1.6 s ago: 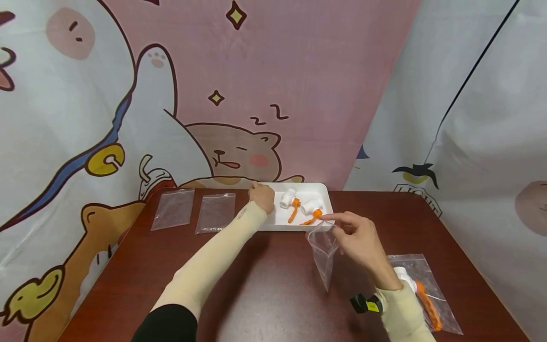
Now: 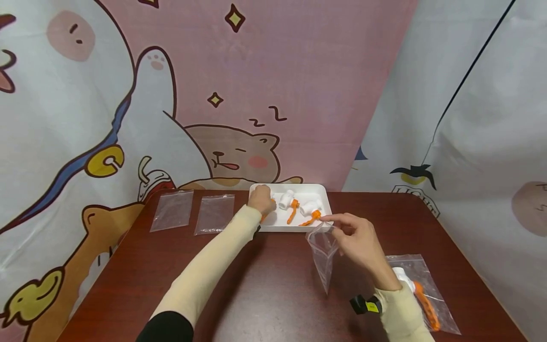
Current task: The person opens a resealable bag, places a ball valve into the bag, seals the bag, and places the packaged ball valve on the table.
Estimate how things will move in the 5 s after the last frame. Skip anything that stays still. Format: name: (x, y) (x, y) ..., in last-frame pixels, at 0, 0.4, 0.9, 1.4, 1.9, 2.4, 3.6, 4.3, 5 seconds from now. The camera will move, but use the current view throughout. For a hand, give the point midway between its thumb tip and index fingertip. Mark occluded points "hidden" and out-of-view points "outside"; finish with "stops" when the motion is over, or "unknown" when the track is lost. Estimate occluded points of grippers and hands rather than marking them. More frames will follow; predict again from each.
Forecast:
white ball valve with orange handle: hidden (273, 194) (269, 184) (268, 180) (268, 182) (273, 185) (296, 211) (301, 226) (302, 236)
clear resealable plastic bag: (323, 255) (323, 254) (322, 253) (321, 253) (319, 253) (313, 254) (301, 258) stops
left hand: (276, 202) (280, 192) (276, 182) (273, 179) (273, 181) (277, 185) (300, 210) (308, 224) (311, 233)
right hand: (335, 226) (335, 225) (335, 224) (334, 224) (331, 224) (325, 224) (309, 225) stops

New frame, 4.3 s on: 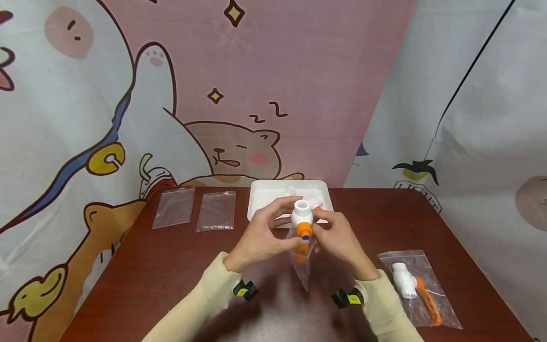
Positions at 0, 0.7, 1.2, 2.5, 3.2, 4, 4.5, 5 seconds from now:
white ball valve with orange handle: (303, 223) (303, 233) (301, 235) (300, 239) (295, 248) (299, 265) (295, 255) (299, 250)
left hand: (309, 221) (312, 230) (310, 233) (303, 231) (299, 230) (289, 248) (290, 243) (289, 234)
right hand: (311, 225) (312, 224) (313, 221) (312, 219) (316, 220) (323, 233) (327, 232) (327, 236)

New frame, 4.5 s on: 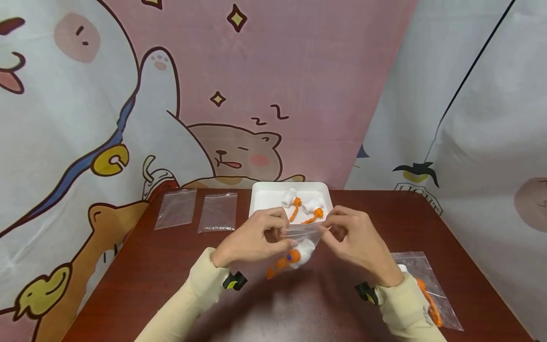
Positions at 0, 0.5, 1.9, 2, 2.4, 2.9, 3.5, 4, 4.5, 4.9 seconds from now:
white ball valve with orange handle: (296, 255) (299, 250) (303, 246) (303, 246) (304, 243) (293, 244) (293, 250) (294, 249) (296, 251) (296, 253)
clear resealable plastic bag: (295, 250) (296, 248) (301, 238) (301, 238) (302, 237) (297, 238) (294, 244) (294, 244) stops
left hand: (291, 243) (289, 234) (289, 221) (290, 220) (291, 221) (295, 223) (303, 227) (302, 225) (302, 230) (301, 233)
right hand: (327, 232) (327, 236) (329, 226) (330, 225) (331, 225) (325, 228) (304, 231) stops

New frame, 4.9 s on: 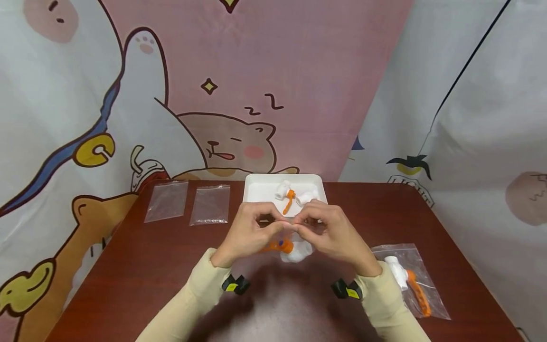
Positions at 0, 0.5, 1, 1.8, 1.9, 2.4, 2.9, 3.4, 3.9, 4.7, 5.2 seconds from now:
white ball valve with orange handle: (291, 249) (292, 250) (285, 250) (283, 248) (283, 248) (281, 247) (280, 245) (278, 243) (279, 239) (284, 247) (284, 247)
clear resealable plastic bag: (291, 243) (291, 243) (286, 246) (283, 244) (283, 244) (282, 241) (282, 240) (282, 238) (282, 233) (284, 241) (284, 241)
left hand: (295, 228) (296, 232) (292, 231) (287, 227) (287, 227) (283, 225) (282, 223) (278, 221) (278, 214) (296, 222) (295, 222)
right hand: (299, 229) (298, 232) (297, 233) (301, 231) (301, 231) (307, 230) (310, 228) (317, 229) (318, 224) (295, 225) (297, 226)

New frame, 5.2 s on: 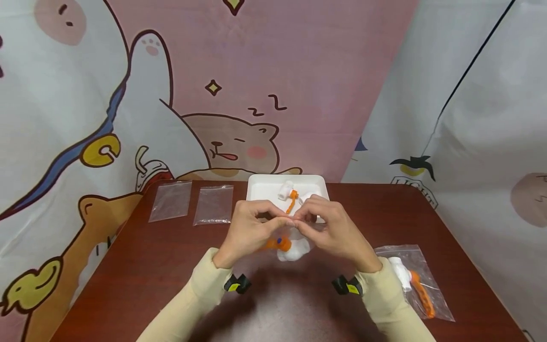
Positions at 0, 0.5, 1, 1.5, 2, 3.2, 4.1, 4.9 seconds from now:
white ball valve with orange handle: (287, 247) (283, 242) (280, 239) (282, 239) (288, 245) (302, 249) (346, 245) (363, 281)
clear resealable plastic bag: (287, 240) (286, 236) (285, 233) (287, 234) (289, 237) (298, 238) (343, 234) (358, 272)
left hand: (298, 222) (291, 218) (285, 214) (296, 215) (302, 219) (293, 211) (270, 212) (263, 217)
right hand: (300, 226) (311, 226) (323, 226) (327, 221) (317, 217) (318, 216) (358, 213) (365, 251)

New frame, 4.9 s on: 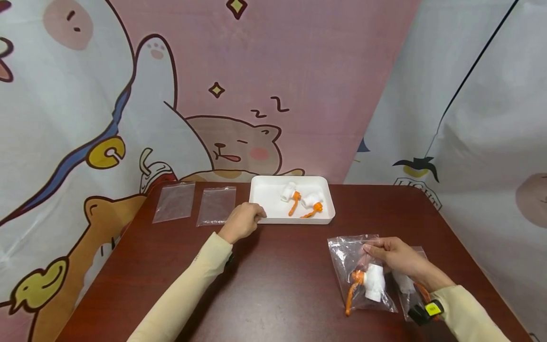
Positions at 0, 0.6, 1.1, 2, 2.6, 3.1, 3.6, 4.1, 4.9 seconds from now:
clear resealable plastic bag: (217, 206) (217, 206) (217, 206) (217, 206) (217, 206) (217, 206) (217, 206) (217, 207) (218, 218)
left hand: (266, 218) (265, 219) (266, 218) (266, 219) (272, 215) (260, 202) (237, 195) (232, 203) (233, 221)
right hand: (368, 252) (370, 261) (374, 255) (352, 229) (334, 220) stops

